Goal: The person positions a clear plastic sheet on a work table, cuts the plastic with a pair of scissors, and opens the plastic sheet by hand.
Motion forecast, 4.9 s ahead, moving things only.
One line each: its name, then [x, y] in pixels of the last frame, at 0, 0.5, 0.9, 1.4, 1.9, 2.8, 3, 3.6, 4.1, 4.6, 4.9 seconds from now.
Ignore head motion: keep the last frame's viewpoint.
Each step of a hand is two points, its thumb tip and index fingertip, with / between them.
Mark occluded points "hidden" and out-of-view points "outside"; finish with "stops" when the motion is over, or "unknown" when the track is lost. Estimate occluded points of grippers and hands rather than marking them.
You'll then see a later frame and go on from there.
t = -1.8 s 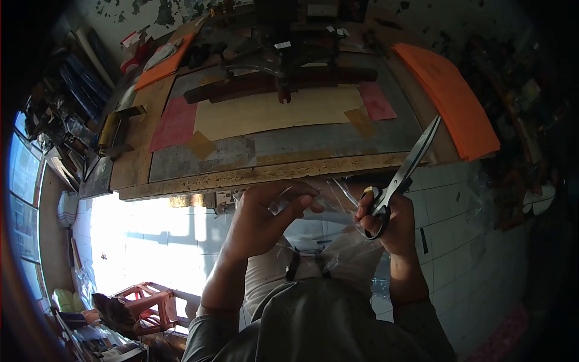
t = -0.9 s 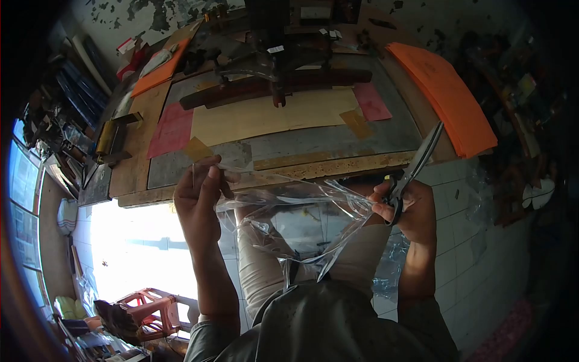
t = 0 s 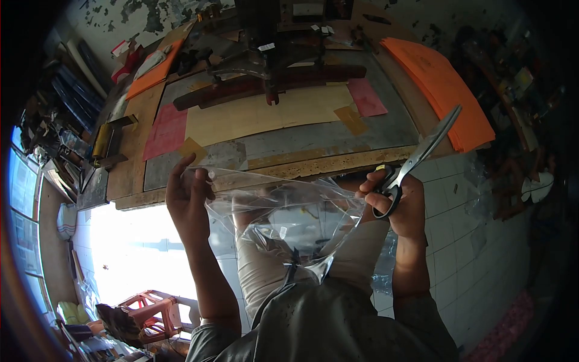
large black-handled scissors: [407, 169] [390, 171] [389, 165] [386, 163] [375, 175] [388, 192] [430, 182] [364, 206] [344, 255] [323, 233] [322, 237]
clear plastic sheet: [285, 215] [280, 215] [281, 220] [291, 217] [308, 236] [316, 239] [326, 221] [260, 212] [271, 236] [283, 247] [279, 251]
left hand: [200, 171]/[192, 155] [192, 174]/[186, 158] [196, 172]/[187, 157] [203, 172]/[184, 157] [324, 222]/[324, 211] [323, 204]/[316, 197] [277, 198]/[262, 183] [229, 157]/[228, 155] [256, 202]/[251, 192] [287, 212]/[282, 207] [288, 217]/[289, 212]
right hand: [366, 199]/[372, 179] [353, 200]/[357, 176] [351, 197]/[357, 183] [356, 201]/[356, 190] [337, 222]/[340, 205] [341, 228]/[349, 205] [386, 212]/[396, 188] [342, 235]/[344, 222] [334, 284]/[327, 263] [322, 268]/[316, 242] [319, 268]/[319, 248]

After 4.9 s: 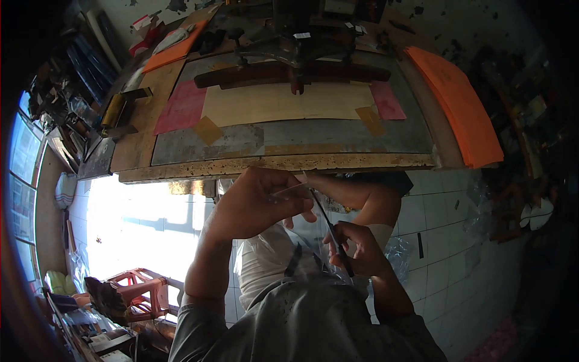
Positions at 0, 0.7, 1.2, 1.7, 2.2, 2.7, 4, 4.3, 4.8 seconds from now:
large black-handled scissors: [333, 232] [329, 223] [333, 224] [336, 225] [343, 228] [342, 227] [340, 223] [341, 222] [350, 219]
left hand: [308, 206]/[308, 201] [307, 200]/[306, 197] [308, 196]/[305, 194] [313, 198]/[308, 198] [310, 192]/[309, 193] [311, 191]/[309, 191] [307, 186]/[305, 186] [308, 185]/[306, 185] [311, 189]/[310, 188]
right hand: [326, 263]/[328, 243] [320, 252]/[334, 237] [327, 250]/[329, 245] [330, 257]/[333, 242] [335, 261]/[339, 247] [335, 258]/[340, 244] [336, 253]/[340, 242] [338, 250]/[342, 241] [342, 251]/[344, 237]

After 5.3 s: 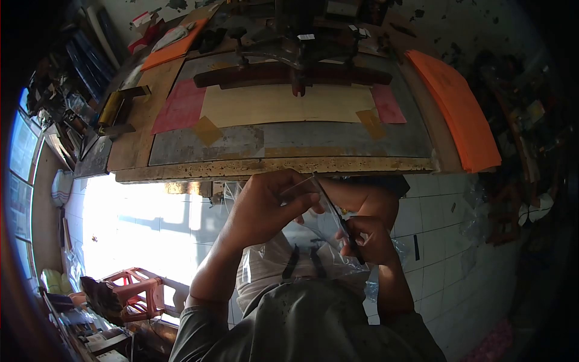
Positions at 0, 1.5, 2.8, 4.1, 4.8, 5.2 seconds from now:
large black-handled scissors: [343, 224] [387, 220] [373, 37] [370, 42] stops
clear plastic sheet: [303, 243] [311, 235] [296, 197] [292, 208] [307, 225] [335, 214]
left hand: [315, 197]/[312, 195] [317, 199]/[321, 198] [268, 141]/[265, 143] [252, 213]/[253, 210] [165, 191]/[164, 188] [317, 250]/[314, 248]
right hand: [336, 256]/[341, 239] [344, 233]/[353, 222] [376, 48]/[382, 49] [323, 225]/[335, 200] [361, 233]/[365, 227] [362, 228]/[367, 223]

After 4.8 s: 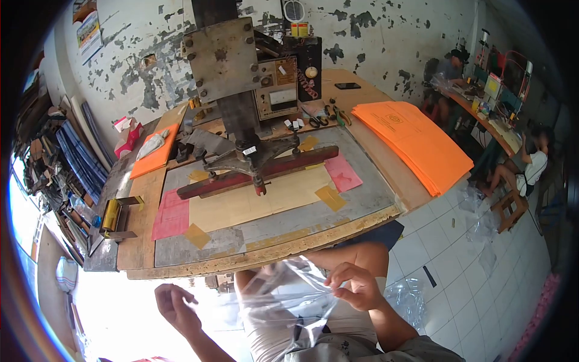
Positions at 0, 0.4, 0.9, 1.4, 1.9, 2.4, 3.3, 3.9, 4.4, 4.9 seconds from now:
clear plastic sheet: [285, 297] [309, 283] [304, 283] [301, 292] [298, 290] [270, 292] [290, 286] [289, 279] [278, 286] [276, 292]
left hand: [174, 287]/[172, 285] [304, 314]/[304, 313] [268, 311]/[287, 298] [288, 323]/[293, 303] [229, 302]/[257, 283] [271, 326]/[229, 277] [212, 287]/[243, 269] [288, 297]/[296, 271] [271, 300]/[283, 306] [265, 287]/[275, 279]
right hand: [331, 293]/[334, 288] [329, 289]/[332, 285] [317, 298]/[322, 291] [323, 294]/[330, 289] [322, 315]/[318, 265] [312, 311]/[302, 278] [331, 300]/[327, 274] [332, 291]/[334, 265] [331, 314]/[325, 280] [327, 306]/[323, 291]

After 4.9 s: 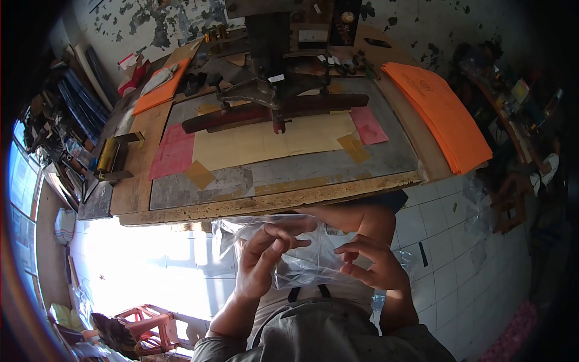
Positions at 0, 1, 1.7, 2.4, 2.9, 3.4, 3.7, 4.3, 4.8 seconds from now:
clear plastic sheet: [289, 249] [277, 248] [292, 247] [298, 243] [267, 246] [281, 239] [288, 240] [293, 248] [245, 255]
left hand: [280, 243]/[292, 233] [248, 242]/[266, 232] [220, 253]/[254, 228] [244, 275]/[248, 236] [195, 266]/[192, 217] [208, 237]/[196, 214] [209, 234]/[210, 223] [210, 246]/[217, 234] [184, 237]/[189, 212]
right hand: [342, 270]/[339, 252] [343, 256]/[348, 254] [489, 296]/[416, 350] [477, 268]/[413, 336] [333, 262]/[333, 218] [348, 234]/[350, 221] [355, 239]/[362, 224] [361, 226]/[364, 213] [318, 247]/[318, 226]

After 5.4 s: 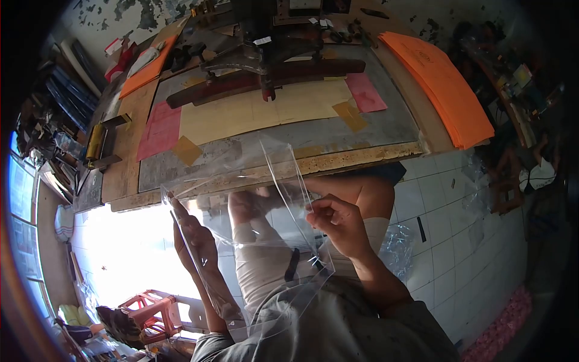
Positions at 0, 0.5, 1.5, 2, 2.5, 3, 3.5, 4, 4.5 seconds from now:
clear plastic sheet: [249, 231] [263, 222] [264, 205] [280, 207] [284, 209] [283, 206] [277, 203] [283, 208] [271, 222]
left hand: [173, 221]/[171, 195] [175, 221]/[180, 205] [181, 222]/[192, 211] [192, 222]/[204, 213] [185, 209]/[198, 200] [182, 210]/[196, 201] [182, 215]/[198, 205] [282, 248]/[287, 229] [278, 232]/[270, 235]
right hand: [309, 220]/[307, 208] [329, 214]/[329, 199] [337, 221]/[344, 213] [339, 224]/[353, 219] [345, 221]/[357, 214] [347, 217]/[357, 209] [345, 212]/[353, 204] [325, 241]/[343, 192] [321, 250]/[320, 211]

